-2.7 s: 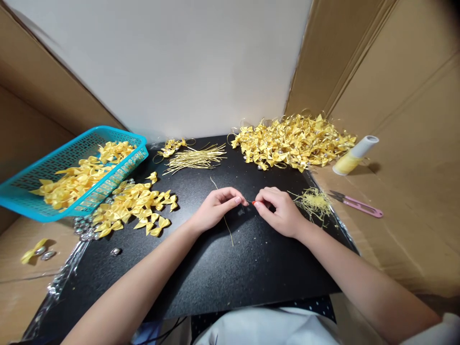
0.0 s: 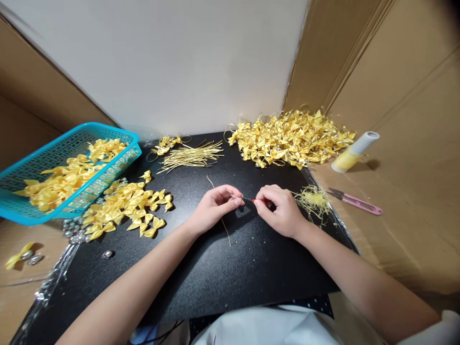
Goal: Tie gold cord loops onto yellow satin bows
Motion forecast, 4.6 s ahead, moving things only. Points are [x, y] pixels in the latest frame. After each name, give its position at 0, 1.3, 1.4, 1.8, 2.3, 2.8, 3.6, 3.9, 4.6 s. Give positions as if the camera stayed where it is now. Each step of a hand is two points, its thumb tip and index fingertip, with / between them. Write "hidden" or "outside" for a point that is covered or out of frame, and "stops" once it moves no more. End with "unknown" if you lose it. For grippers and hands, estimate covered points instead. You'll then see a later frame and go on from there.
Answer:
yellow thread spool: [354, 152] [354, 152] [354, 152] [354, 152] [354, 152] [354, 152] [354, 152] [345, 154] [245, 186]
red needle threader: [254, 201] [247, 210] [247, 209] [246, 206] [248, 205] stops
short gold cord: [219, 210] [221, 212] [219, 212] [180, 178] [157, 172] [162, 186] hidden hidden [151, 214]
left hand: [243, 202]/[239, 200] [225, 217]/[221, 218] [225, 214]/[220, 216] [192, 158]/[189, 163] [163, 154]/[162, 156] [160, 174]/[164, 172] [185, 180]/[185, 169] [205, 188]/[200, 190] [238, 205]/[228, 181]
right hand: [256, 201]/[264, 211] [247, 208]/[253, 213] [246, 209]/[251, 211] [245, 208]/[247, 206] [248, 204]/[246, 203] [249, 202]/[243, 197] [295, 168]/[292, 156] [344, 133]/[363, 126] [251, 161]/[247, 162]

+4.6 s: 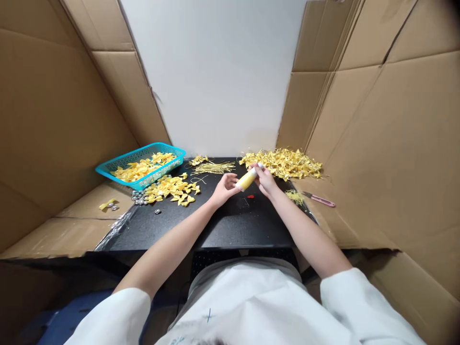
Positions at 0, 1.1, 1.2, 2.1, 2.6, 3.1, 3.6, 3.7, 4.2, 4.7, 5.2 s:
yellow thread spool: [248, 178] [241, 173] [243, 174] [240, 172] [240, 179] [235, 173] [245, 180] [245, 178] [246, 176] [250, 178] [266, 170]
long yellow thread: hidden hidden hidden hidden hidden hidden hidden hidden hidden [232, 190] [227, 171]
left hand: [243, 189]/[238, 179] [233, 177]/[232, 179] [234, 177]/[233, 179] [230, 173]/[232, 178] [229, 175]/[227, 179] [224, 171]/[226, 175] [230, 174]/[233, 179] [227, 171]/[236, 177] [245, 181]/[252, 184] [223, 166]/[217, 178] [190, 167]/[187, 173]
right hand: [253, 162]/[250, 167] [245, 184]/[245, 187] [247, 183]/[248, 185] [247, 185]/[248, 187] [256, 169]/[260, 175] [267, 165]/[268, 164] [248, 176]/[251, 171] [249, 173]/[253, 174] [253, 166]/[255, 173] [254, 171]/[261, 175] [273, 164]/[277, 171]

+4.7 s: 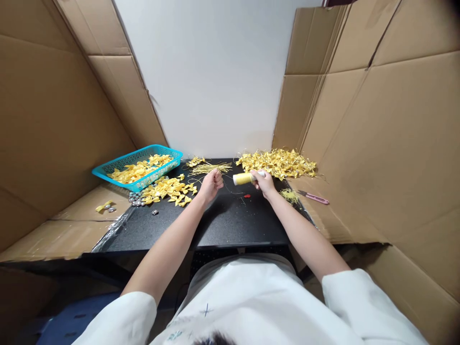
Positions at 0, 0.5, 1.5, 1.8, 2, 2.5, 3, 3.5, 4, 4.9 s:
yellow thread spool: [247, 177] [262, 170] [245, 172] [245, 177] [248, 177] [268, 167] [248, 175] [244, 176] [263, 167] [240, 177]
long yellow thread: [229, 190] [224, 171] [229, 190] [228, 188] [223, 179] [226, 173] [226, 186] [229, 189] [224, 175] [229, 197]
left hand: [220, 167]/[214, 178] [187, 168]/[185, 174] [234, 183]/[235, 172] [225, 174]/[216, 183] [210, 167]/[203, 179] [196, 169]/[192, 179] [214, 171]/[214, 174] [231, 182]/[223, 187] [200, 168]/[196, 179] [237, 189]/[238, 181]
right hand: [250, 170]/[257, 175] [269, 164]/[273, 171] [253, 164]/[256, 171] [250, 168]/[254, 174] [253, 169]/[259, 174] [278, 163]/[277, 172] [256, 165]/[258, 173] [251, 167]/[254, 174] [271, 165]/[273, 172] [247, 169]/[249, 175]

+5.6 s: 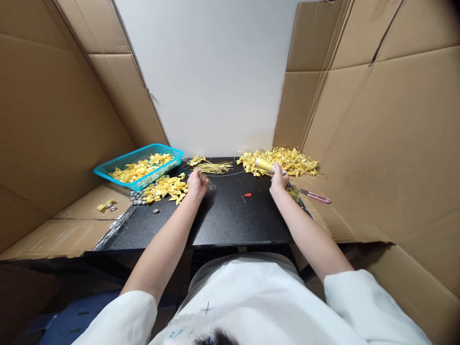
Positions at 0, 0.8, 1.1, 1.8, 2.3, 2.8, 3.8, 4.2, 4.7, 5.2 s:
yellow thread spool: [266, 166] [246, 168] [251, 168] [264, 168] [240, 156] [234, 158] [232, 160] stops
pink thread snips: [316, 196] [316, 196] [316, 196] [316, 196] [316, 196] [315, 194] [287, 181] [248, 180] [245, 175] [252, 172]
long yellow thread: [219, 178] [226, 196] [222, 187] [215, 188] stops
left hand: [202, 167]/[195, 177] [230, 180]/[227, 163] [222, 171]/[216, 181] [213, 171]/[211, 166] [243, 162]/[241, 160] [237, 162]/[235, 161] [236, 165]/[234, 163] [233, 171]/[236, 161] stops
right hand: [278, 162]/[276, 169] [256, 162]/[256, 169] [259, 162]/[261, 171] [269, 160]/[273, 169] [251, 157]/[255, 148] [317, 196]/[315, 196] [288, 181]/[289, 189] [240, 182]/[253, 189] [239, 176]/[253, 185] [247, 173]/[262, 181]

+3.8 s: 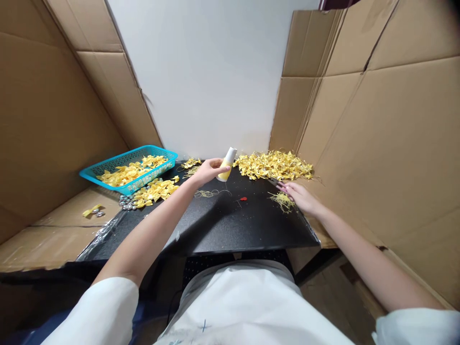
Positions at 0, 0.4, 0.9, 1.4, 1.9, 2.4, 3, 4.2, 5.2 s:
yellow thread spool: [227, 164] [227, 166] [227, 168] [226, 167] [230, 156] [209, 152] [318, 170] [321, 176] [321, 176]
pink thread snips: [282, 187] [244, 186] [240, 181] [247, 178] [248, 173] [242, 158] [327, 149] [326, 202] [334, 209]
long yellow thread: [210, 193] [210, 193] [210, 193] [210, 193] [210, 193] [210, 193] [210, 193] [227, 196] [205, 151]
left hand: [231, 169]/[230, 167] [229, 175]/[231, 165] [230, 177]/[233, 167] [228, 174]/[230, 167] [234, 160]/[233, 159] [213, 155]/[211, 155] [231, 187]/[234, 181] [228, 201]/[226, 202] [190, 53]/[191, 71]
right hand: [283, 186]/[285, 193] [236, 187]/[248, 193] [234, 180]/[248, 189] [242, 177]/[258, 185] [230, 181]/[242, 183] [224, 178]/[234, 158] [311, 164]/[323, 159] [325, 202]/[332, 207] [205, 117]/[204, 137]

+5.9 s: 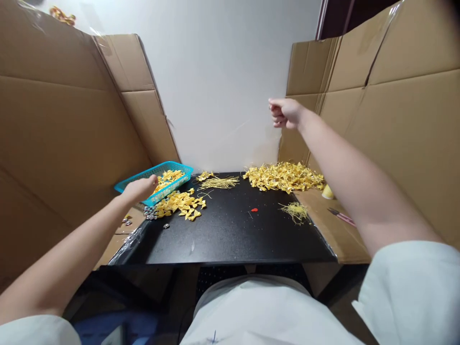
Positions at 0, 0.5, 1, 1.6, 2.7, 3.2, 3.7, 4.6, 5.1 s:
long yellow thread: [234, 131] [308, 137] [338, 156] [223, 193] [136, 128] [114, 151] [129, 150] [174, 144] [247, 135]
left hand: [163, 186]/[153, 186] [112, 204]/[104, 203] [120, 185]/[113, 190] [219, 133]/[205, 140] unknown
right hand: [268, 103]/[274, 109] [324, 80]/[327, 90] [357, 86]/[366, 91] [224, 128]/[232, 132] [254, 186]/[265, 187] [249, 190]/[247, 184] [162, 192]/[168, 190] [189, 143]/[188, 151] [293, 97]/[297, 104]

